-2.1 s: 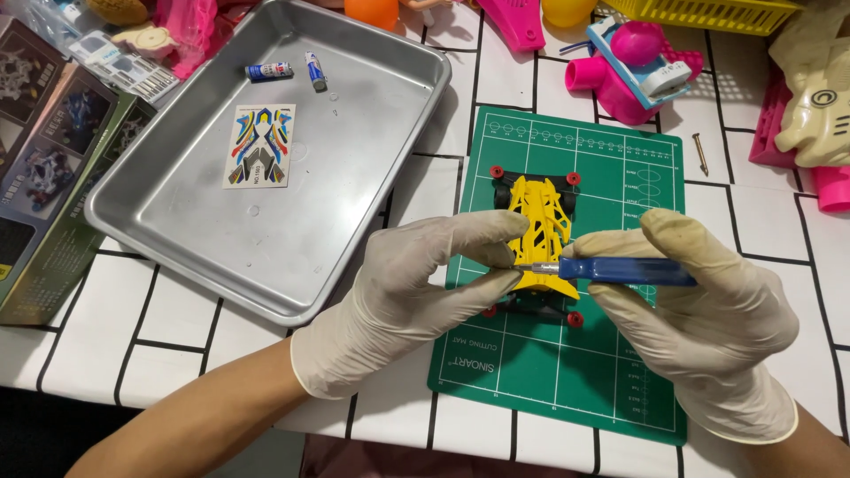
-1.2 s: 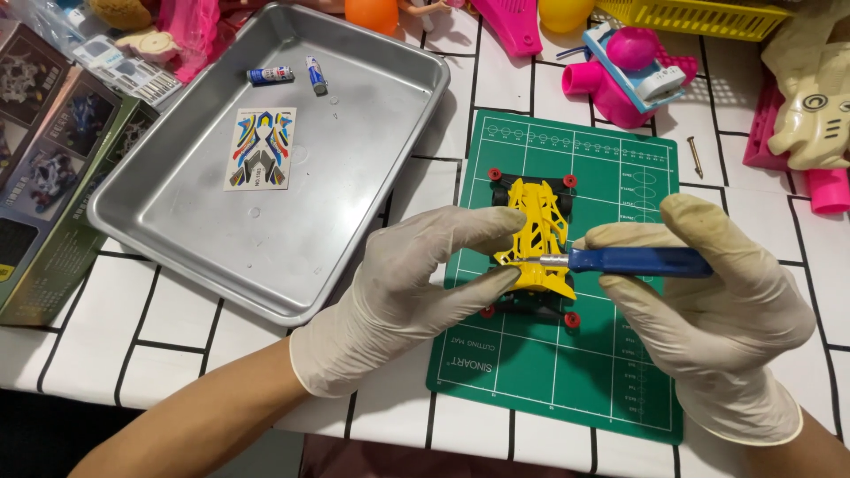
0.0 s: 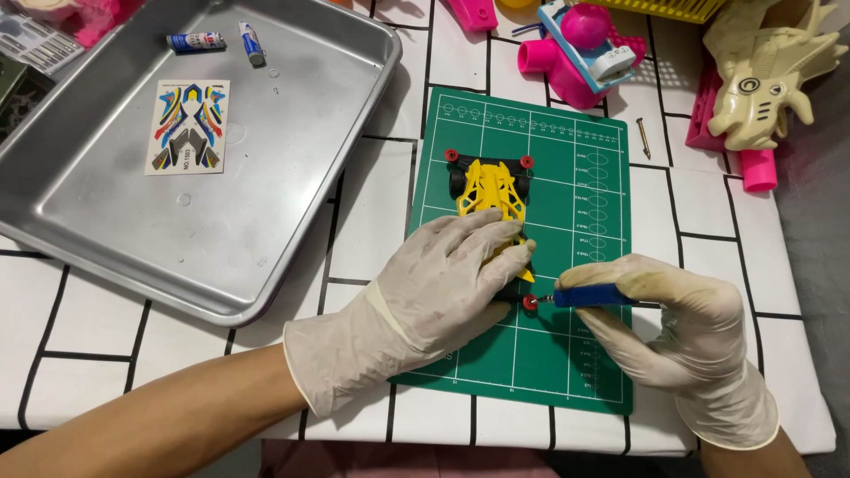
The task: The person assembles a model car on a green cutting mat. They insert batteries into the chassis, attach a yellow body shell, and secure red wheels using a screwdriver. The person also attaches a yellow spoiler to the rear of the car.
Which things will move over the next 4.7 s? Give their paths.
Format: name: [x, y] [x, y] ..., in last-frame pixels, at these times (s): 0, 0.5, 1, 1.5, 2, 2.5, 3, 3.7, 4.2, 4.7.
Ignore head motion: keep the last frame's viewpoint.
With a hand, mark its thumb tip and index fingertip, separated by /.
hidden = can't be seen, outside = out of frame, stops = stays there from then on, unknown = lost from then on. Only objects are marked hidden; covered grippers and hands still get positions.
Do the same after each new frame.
blue-handled screwdriver: [587, 296] [583, 301] [581, 297] [584, 292] [590, 290] [589, 292] [588, 291] [589, 290] [631, 258] [641, 146]
left hand: [509, 305]/[527, 245] [511, 305]/[527, 245] [514, 298]/[524, 247] [517, 297]/[526, 246] [523, 300]/[525, 248] [520, 296]/[524, 247] [519, 299]/[522, 249] [517, 300]/[521, 249] [518, 305]/[525, 250] [285, 42]/[283, 28]
right hand: [582, 318]/[612, 285] [575, 320]/[608, 293] [591, 321]/[607, 281] [582, 297]/[600, 264] [580, 291]/[603, 268] [591, 299]/[604, 259] [587, 305]/[595, 264] [580, 303]/[595, 260] [629, 270]/[657, 207] [639, 141]/[662, 122]

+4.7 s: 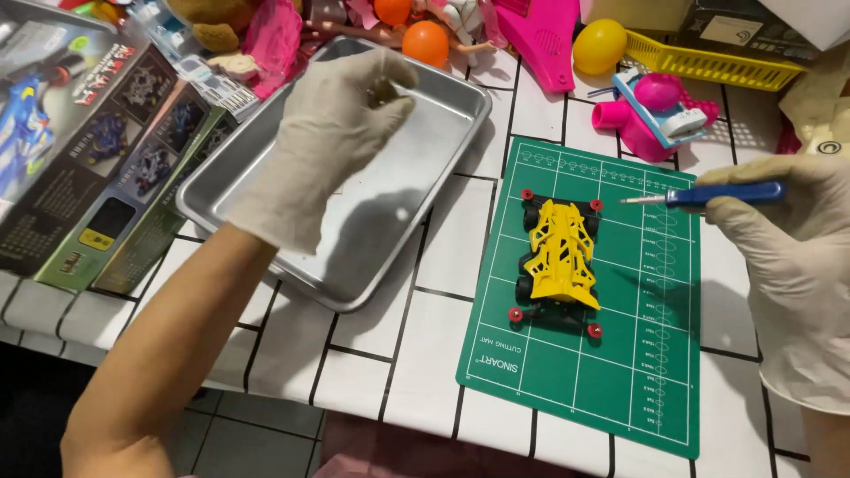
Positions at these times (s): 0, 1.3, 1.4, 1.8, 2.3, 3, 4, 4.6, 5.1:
blue-handled screwdriver: [711, 195] [693, 219] [689, 229] [668, 263] [661, 271] [660, 267] [649, 264] [654, 255] [705, 158]
tiny metal screw: hidden hidden hidden [576, 261] [570, 267] [569, 267] [564, 260] [564, 265] [623, 186]
left hand: [412, 101]/[413, 92] [558, 242]/[567, 234] [568, 259]/[574, 249] [568, 278]/[567, 240] [566, 278]/[564, 241] [565, 278]/[566, 241] [562, 270]/[559, 234] [566, 272]/[562, 240] [571, 290]/[579, 238]
right hand: [708, 191]/[731, 175] [693, 223]/[720, 192] [692, 234]/[713, 198] [674, 274]/[694, 236] [664, 283]/[689, 248] [667, 278]/[686, 242] [630, 285]/[690, 217] [633, 270]/[691, 204] [692, 172]/[751, 109]

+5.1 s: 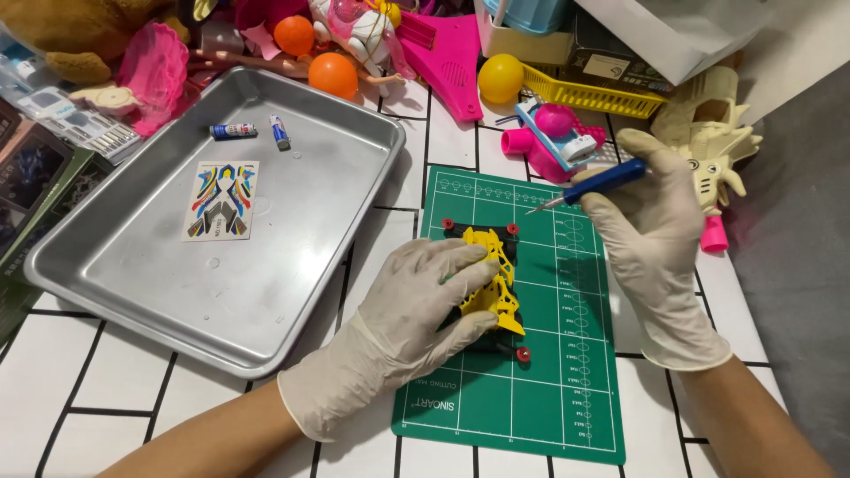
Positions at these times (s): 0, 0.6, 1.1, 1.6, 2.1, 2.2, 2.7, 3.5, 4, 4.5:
blue-handled screwdriver: [594, 185] [555, 200] [553, 200] [550, 201] [547, 205] [547, 204] [544, 207] [544, 210] [540, 211] [554, 255]
tiny metal screw: [529, 212] [515, 227] [515, 229] [513, 229] [513, 229] [513, 228] [512, 228] [514, 231] [514, 230] hidden
left hand: [492, 320]/[494, 267] [498, 336]/[496, 283] [499, 338]/[498, 283] [500, 339]/[496, 285] [499, 338]/[496, 287] [499, 339]/[495, 286] [498, 336]/[496, 285] [500, 339]/[497, 285] [498, 338]/[496, 290] [486, 302]/[476, 259]
right hand: [585, 197]/[624, 140] [548, 211]/[577, 157] [546, 211]/[571, 158] [542, 213]/[564, 159] [538, 216]/[561, 166] [539, 217]/[558, 168] [539, 218]/[554, 172] [543, 221]/[554, 174] [539, 219]/[548, 180] [546, 273]/[585, 216]

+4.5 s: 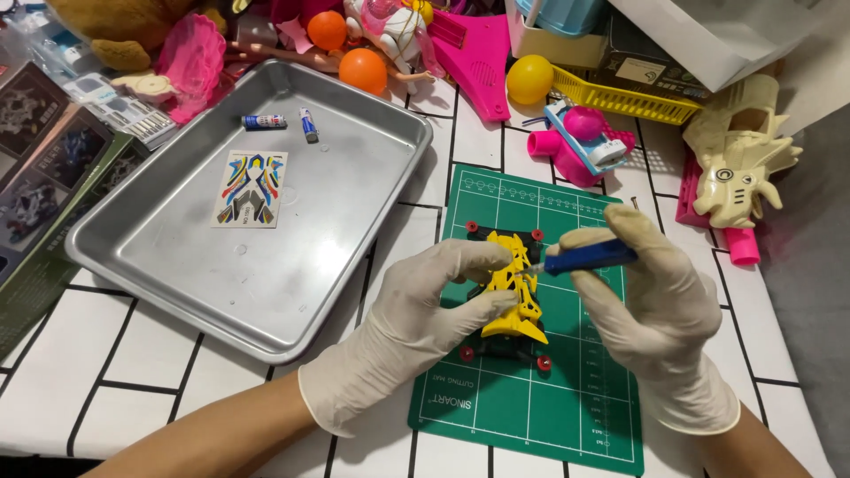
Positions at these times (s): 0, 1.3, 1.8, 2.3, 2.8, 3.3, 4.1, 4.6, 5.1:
blue-handled screwdriver: [584, 258] [594, 296] [593, 297] [579, 305] [588, 300] [590, 299] [621, 256] [591, 206] [581, 209]
tiny metal screw: hidden [509, 289] [507, 284] [506, 285] [508, 282] [507, 280] [538, 250] [545, 234] [542, 235]
left hand: [512, 301]/[504, 257] [500, 284]/[510, 280] [498, 280]/[506, 278] [498, 280]/[508, 279] [500, 283]/[509, 277] [500, 285]/[508, 276] [494, 282]/[507, 255] [521, 342]/[531, 294] [521, 341]/[531, 293]
right hand: [575, 275]/[619, 219] [580, 316]/[623, 280] [578, 313]/[606, 289] [562, 318]/[590, 296] [560, 307]/[581, 285] [564, 310]/[597, 289] [603, 264]/[663, 226] [584, 217]/[614, 170] [579, 218]/[604, 174]

